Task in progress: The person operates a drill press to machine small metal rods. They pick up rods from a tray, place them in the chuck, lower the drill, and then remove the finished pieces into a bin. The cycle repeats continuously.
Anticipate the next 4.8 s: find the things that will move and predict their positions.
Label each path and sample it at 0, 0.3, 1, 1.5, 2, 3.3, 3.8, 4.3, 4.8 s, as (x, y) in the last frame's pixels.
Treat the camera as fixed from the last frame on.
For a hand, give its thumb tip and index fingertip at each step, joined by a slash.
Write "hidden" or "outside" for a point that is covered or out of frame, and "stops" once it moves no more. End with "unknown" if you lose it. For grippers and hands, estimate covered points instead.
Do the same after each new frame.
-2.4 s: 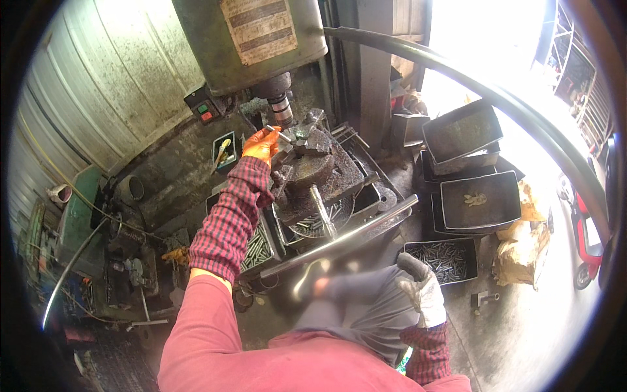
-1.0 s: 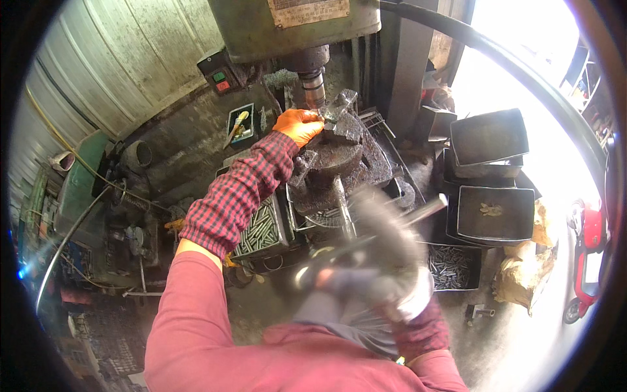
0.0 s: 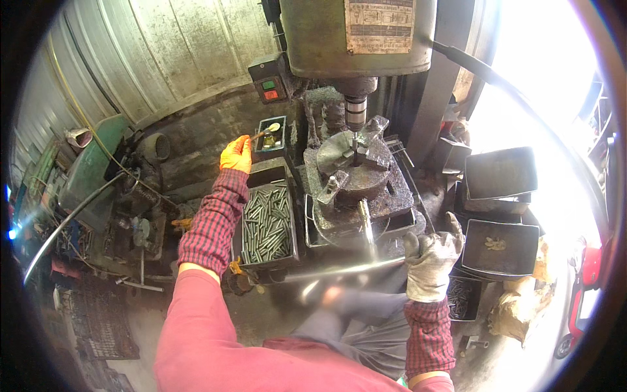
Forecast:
small oil brush: (262, 133) (266, 143) (335, 145) (262, 133) stops
long metal drill press feed lever: (544, 125) (544, 125) (544, 125) (544, 125) (544, 125) (521, 169) (516, 173) (511, 173) (504, 178)
left hand: (249, 143)/(247, 139) (256, 145)/(254, 141) (306, 153)/(307, 147) (248, 140)/(247, 138) (247, 182)/(230, 175) (258, 323)/(255, 324) (257, 323)/(253, 324) stops
right hand: (412, 231)/(423, 240) (412, 232)/(422, 238) (413, 233)/(422, 239) (412, 234)/(421, 237) (509, 255)/(519, 221) (566, 291)/(571, 311) (560, 294)/(564, 318) (552, 295)/(556, 321) (545, 296)/(548, 325)

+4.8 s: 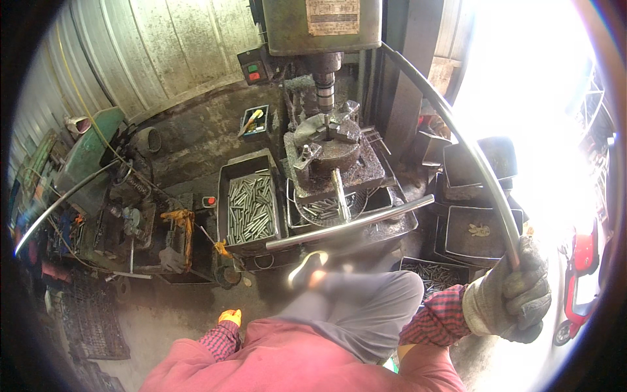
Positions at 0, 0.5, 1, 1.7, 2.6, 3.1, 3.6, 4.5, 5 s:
long metal drill press feed lever: (464, 139) (459, 139) (468, 136) (474, 125) hidden hidden (510, 91) (516, 95) (516, 95)
left hand: (239, 311)/(235, 313) (238, 312)/(235, 314) (242, 312)/(239, 314) (246, 313)/(244, 318) (272, 228)/(264, 227) (266, 244)/(263, 242) (265, 230)/(261, 227) (320, 234)/(320, 237) (228, 201)/(228, 200)
right hand: (523, 238)/(535, 268) (522, 243)/(521, 267) (538, 237)/(530, 262) (550, 242)/(544, 262) unknown

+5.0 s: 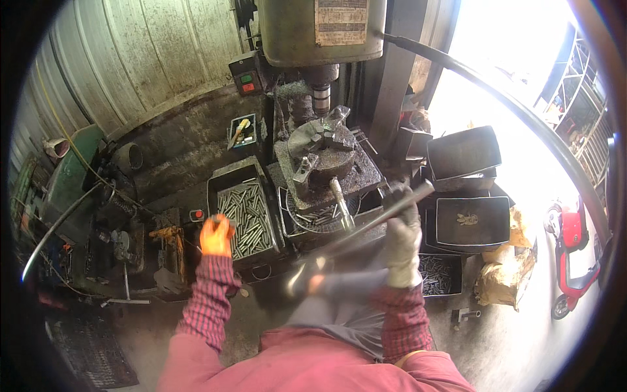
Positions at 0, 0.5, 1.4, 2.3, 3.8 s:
small oil brush: (238, 133) (238, 133) (238, 133) (238, 133) (278, 144)
small metal rod: (218, 220) (305, 121) (322, 125) (321, 126) (323, 131)
left hand: (223, 218)/(223, 217) (310, 124)/(310, 122) (321, 137)/(316, 134) (323, 138)/(317, 133) (256, 153)/(258, 149)
right hand: (386, 222)/(398, 193) (371, 283)/(378, 257) (346, 271)/(359, 219) (394, 188)/(408, 195) (399, 195)/(408, 204)

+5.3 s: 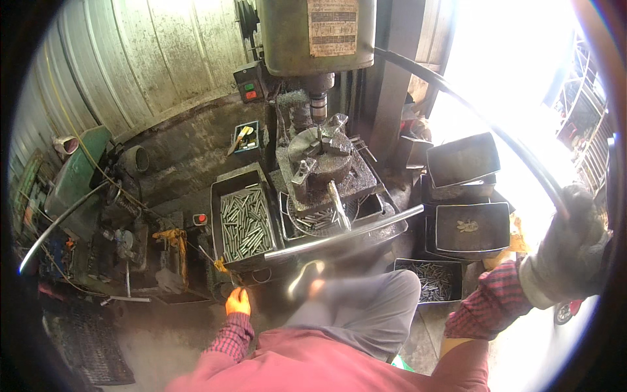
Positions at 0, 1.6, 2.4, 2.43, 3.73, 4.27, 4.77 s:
long metal drill press feed lever: (490, 123) (470, 150) (462, 155) (462, 155) (466, 146) (474, 139) (482, 122)
left hand: (243, 290)/(238, 287) (244, 333)/(238, 333) (243, 333)/(236, 333) (243, 332)/(236, 333) (247, 333)/(241, 334) (252, 331)/(245, 333) (248, 321)/(235, 322)
right hand: (581, 186)/(593, 200) (536, 231)/(537, 256) (524, 234)/(523, 261) (524, 235)/(522, 262) (557, 278)/(540, 275) (570, 272)/(563, 257) (551, 219)/(555, 212)

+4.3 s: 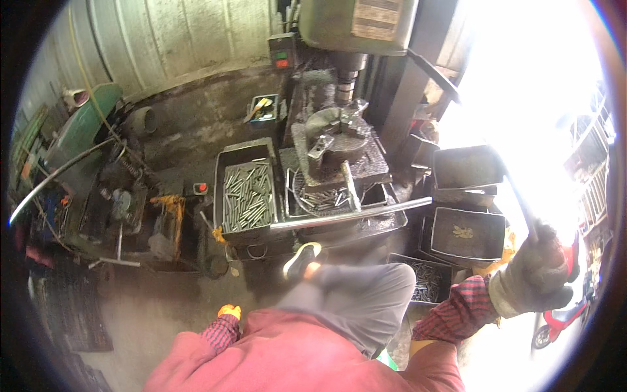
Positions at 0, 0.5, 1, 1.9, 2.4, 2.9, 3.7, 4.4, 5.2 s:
long metal drill press feed lever: (490, 139) (502, 124) (510, 138) (513, 131) (511, 129) (516, 124) (512, 115) stops
air blow gun with yellow hose: (212, 228) (212, 228) (210, 226) (316, 133) (314, 130) (298, 138) (212, 231) (215, 226) hidden
left hand: (239, 307)/(232, 308) (237, 296)/(223, 297) (223, 227)/(210, 230) (318, 143)/(298, 140) (320, 139)/(300, 139) (303, 148)/(284, 147) (223, 238)/(204, 234) (318, 238)/(323, 221) (342, 124)/(334, 122)
right hand: (565, 280)/(560, 263) (554, 222)/(557, 218) (588, 277)/(580, 272) unknown

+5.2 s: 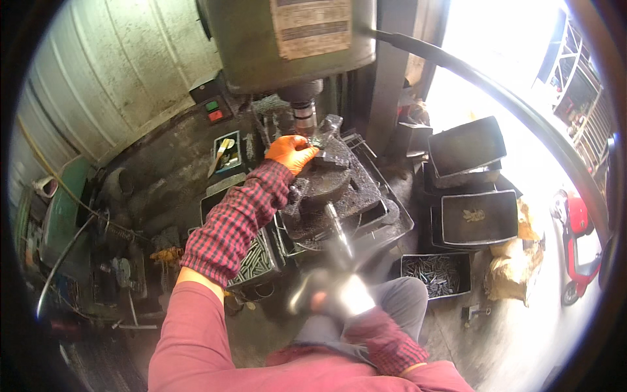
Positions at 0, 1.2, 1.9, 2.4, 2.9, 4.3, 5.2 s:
small oil brush: (220, 156) (220, 156) (220, 156) (220, 156) (220, 156) (219, 154) (239, 176)
small metal rod: (310, 144) (277, 139) (306, 142) (308, 142) (309, 144) (310, 149) (310, 149)
left hand: (317, 152)/(308, 150) (277, 136)/(277, 130) (306, 150)/(303, 148) (309, 151)/(307, 150) (307, 153)/(306, 151) (216, 163)/(209, 158) (217, 178)/(222, 181)
right hand: (306, 285)/(313, 251) (413, 291)/(419, 270) (377, 313)/(377, 281) (336, 259)/(335, 250) (375, 250)/(387, 233) (390, 221)/(407, 234) (391, 221)/(404, 228)

